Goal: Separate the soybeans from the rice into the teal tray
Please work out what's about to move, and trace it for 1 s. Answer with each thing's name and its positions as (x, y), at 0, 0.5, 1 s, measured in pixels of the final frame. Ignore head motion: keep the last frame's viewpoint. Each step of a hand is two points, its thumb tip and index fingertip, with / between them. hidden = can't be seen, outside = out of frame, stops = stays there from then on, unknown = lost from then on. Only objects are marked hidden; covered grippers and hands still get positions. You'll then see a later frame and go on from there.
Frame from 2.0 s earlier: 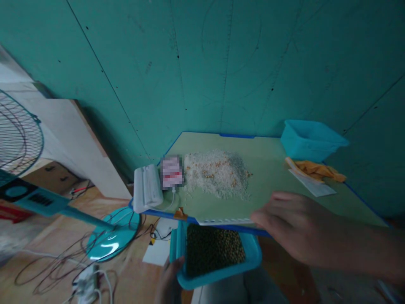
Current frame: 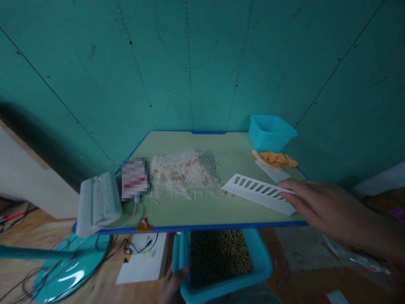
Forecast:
right hand: (289, 196)/(277, 191) (292, 204)/(280, 200) unknown

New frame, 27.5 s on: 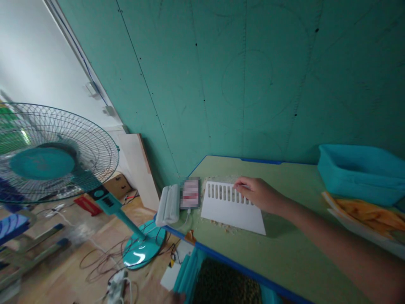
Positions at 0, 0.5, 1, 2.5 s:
teal tray with beans: hidden (226, 293) (226, 292) outside

